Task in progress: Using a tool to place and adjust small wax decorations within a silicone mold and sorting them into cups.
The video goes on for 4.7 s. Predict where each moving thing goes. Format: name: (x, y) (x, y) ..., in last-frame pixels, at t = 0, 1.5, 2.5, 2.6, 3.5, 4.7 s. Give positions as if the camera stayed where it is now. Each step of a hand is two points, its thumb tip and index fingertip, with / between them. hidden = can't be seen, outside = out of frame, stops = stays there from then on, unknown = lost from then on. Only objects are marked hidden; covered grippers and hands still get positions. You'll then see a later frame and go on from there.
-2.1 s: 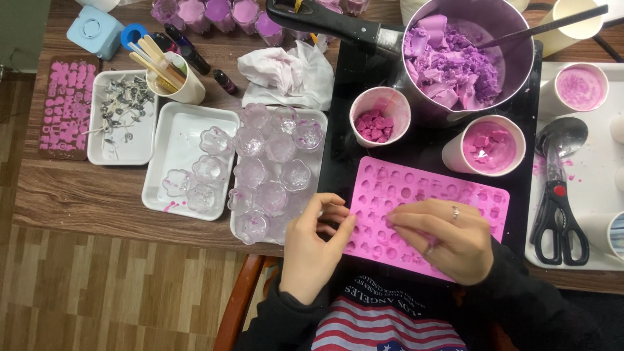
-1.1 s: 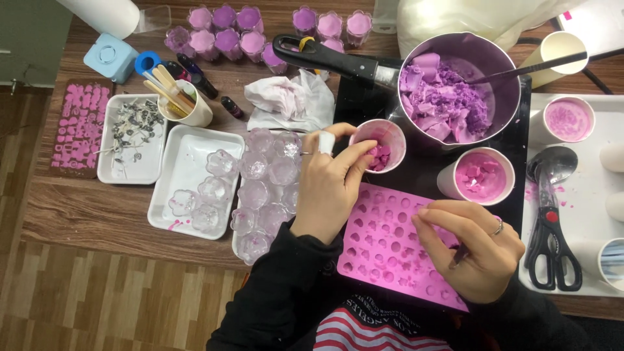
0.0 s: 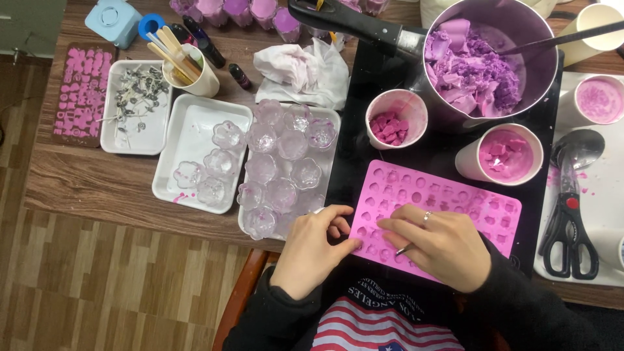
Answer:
metal tweezers: (405, 250) (437, 232) (460, 209) (460, 209) (412, 233) (412, 259)
small pink wax decoration: hidden (397, 214) (395, 132) (394, 128) hidden hidden
left hand: (359, 243)/(352, 215) (363, 230)/(353, 207) (391, 145)/(391, 123) (391, 141)/(389, 118) (358, 232)/(345, 230) (364, 226)/(361, 207)
right hand: (385, 240)/(382, 226) (402, 225)/(396, 214) (422, 207)/(412, 195) (421, 209)/(412, 196) (387, 239)/(383, 221) (379, 250)/(376, 229)

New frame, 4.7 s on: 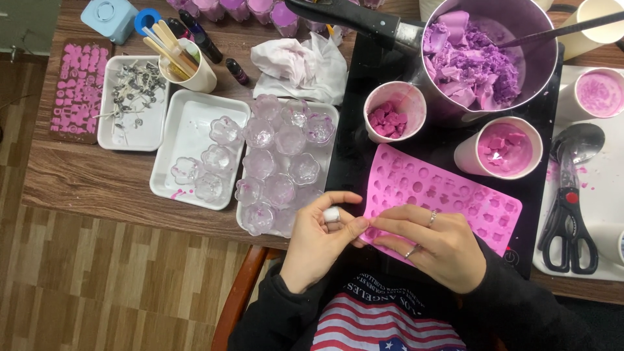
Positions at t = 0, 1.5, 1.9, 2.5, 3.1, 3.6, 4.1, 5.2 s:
pink silicone mold: (439, 211) (426, 219) (419, 221) (418, 221) (419, 224) stops
metal tweezers: (411, 252) (417, 211) (437, 181) (439, 169) (469, 195) (434, 212) (423, 217) (446, 202)
left hand: (363, 219)/(360, 201) (358, 209)/(342, 198) (372, 196)/(354, 169) (376, 187)/(361, 157) (375, 182)/(366, 162) (370, 187)/(346, 159) stops
right hand: (378, 242)/(375, 221) (413, 209)/(407, 188) (429, 176)/(420, 161) (421, 147)/(421, 132) (449, 193)/(439, 189) (410, 208)/(415, 190) (400, 212)/(404, 196) (417, 205)/(418, 193)

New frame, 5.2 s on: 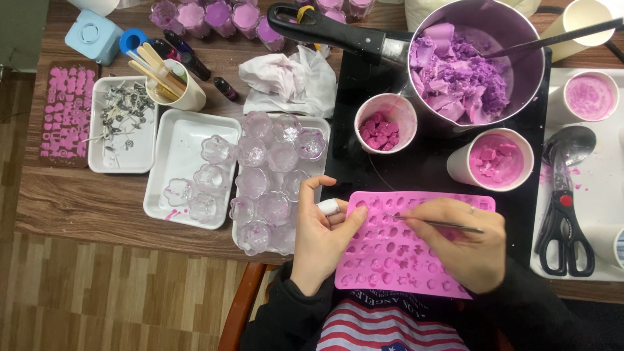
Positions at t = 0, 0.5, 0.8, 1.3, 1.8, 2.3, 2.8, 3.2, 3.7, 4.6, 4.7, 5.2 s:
metal tweezers: (439, 223) (540, 191) (530, 189) (509, 198) (514, 197) (542, 188) (545, 176) (545, 162) (559, 169) (457, 216) (438, 214) (422, 223)
left hand: (362, 212)/(336, 183) (358, 210)/(336, 182) (356, 208)/(335, 183) (356, 209)/(335, 182) (356, 209)/(336, 182) (362, 205)/(343, 177) (417, 220)/(419, 179) (389, 213)/(383, 175) (357, 207)/(344, 176) (364, 210)/(355, 179) (363, 210)/(354, 185) (369, 216)/(356, 189)
right hand: (411, 226)/(410, 215) (510, 175)/(520, 169) (500, 176)/(512, 168) (487, 182)/(488, 171) (487, 183)/(491, 174) (506, 172)/(517, 167) (505, 170)/(513, 158) (515, 165)/(533, 147) (532, 170)/(545, 155) (430, 219)/(439, 206) (414, 219)/(418, 204) (401, 228)/(407, 214)

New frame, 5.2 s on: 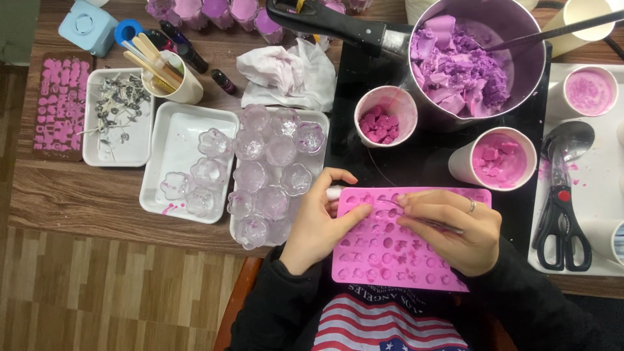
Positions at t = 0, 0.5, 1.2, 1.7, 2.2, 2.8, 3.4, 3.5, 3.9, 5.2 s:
metal tweezers: (421, 216) (419, 222) (417, 222) (407, 215) (408, 213) (471, 214) (546, 204) (549, 206) (544, 204) (432, 259)
left hand: (368, 210)/(356, 183) (363, 205)/(340, 173) (364, 204)/(340, 173) (365, 204)/(340, 173) (364, 203)/(340, 172) (361, 198)/(352, 177) (344, 194)/(340, 177) (344, 194)/(339, 177) (346, 193)/(339, 176) (385, 221)/(375, 200)
right hand: (401, 222)/(407, 208) (400, 227)/(405, 212) (399, 225)/(402, 213) (396, 220)/(400, 209) (397, 217)/(401, 206) (440, 210)/(450, 202) (506, 188)/(521, 180) (512, 193)/(528, 184) (513, 195)/(528, 186) (419, 239)/(406, 220)

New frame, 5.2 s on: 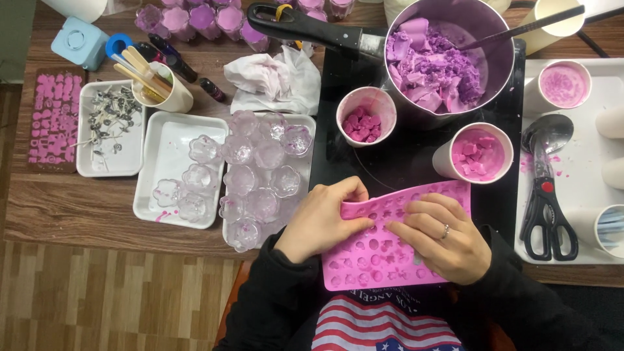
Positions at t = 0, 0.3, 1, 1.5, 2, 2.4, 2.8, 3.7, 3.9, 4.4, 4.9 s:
metal tweezers: (417, 257) (401, 242) (404, 243) (404, 245) (403, 246) (405, 241) (429, 217) (434, 202) (436, 205) (429, 208) (403, 236)
small pink wax decoration: hidden hidden hidden hidden hidden (372, 212) (392, 207) (390, 207) (371, 171) hidden hidden
left hand: (371, 223)/(362, 203) (368, 218)/(362, 195) (369, 208)/(347, 179) (368, 208)/(346, 182) (368, 207)/(348, 183) (365, 208)/(343, 182) (364, 205)/(358, 182) (383, 218)/(380, 196) (375, 181)/(368, 162) (365, 131)/(355, 106) (339, 214)/(312, 182)
right hand: (405, 238)/(391, 220) (391, 236)/(380, 212) (380, 227)/(380, 205) (379, 228)/(376, 202) (378, 225)/(375, 201) (378, 221)/(376, 207) (396, 215)/(398, 203) (401, 214)/(394, 215) (398, 218)/(386, 214) (390, 222)/(394, 220) (385, 242)/(376, 221)

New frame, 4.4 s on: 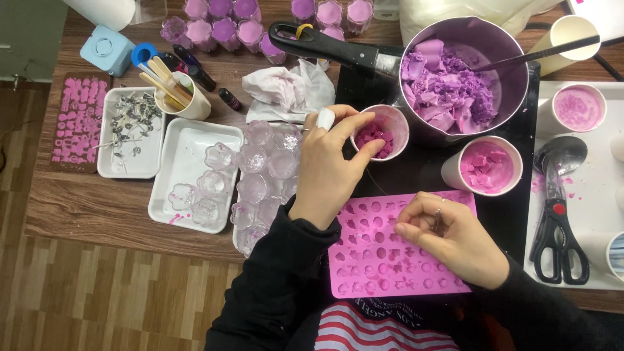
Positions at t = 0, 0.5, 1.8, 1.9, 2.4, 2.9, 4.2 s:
metal tweezers: (438, 222) (411, 248) (411, 255) (411, 257) (416, 265) (418, 265) (442, 218)
left hand: (378, 144)/(369, 119) (348, 223)/(324, 190) (380, 244)/(363, 206) (380, 244)/(362, 197) (378, 242)/(353, 204) (378, 240)/(354, 208) (384, 242)/(382, 202)
right hand: (399, 234)/(403, 232) (393, 253)/(384, 232) (391, 253)/(392, 230) (393, 253)/(392, 232) (394, 255)/(391, 232) (392, 253)/(391, 228) (412, 226)/(398, 228)

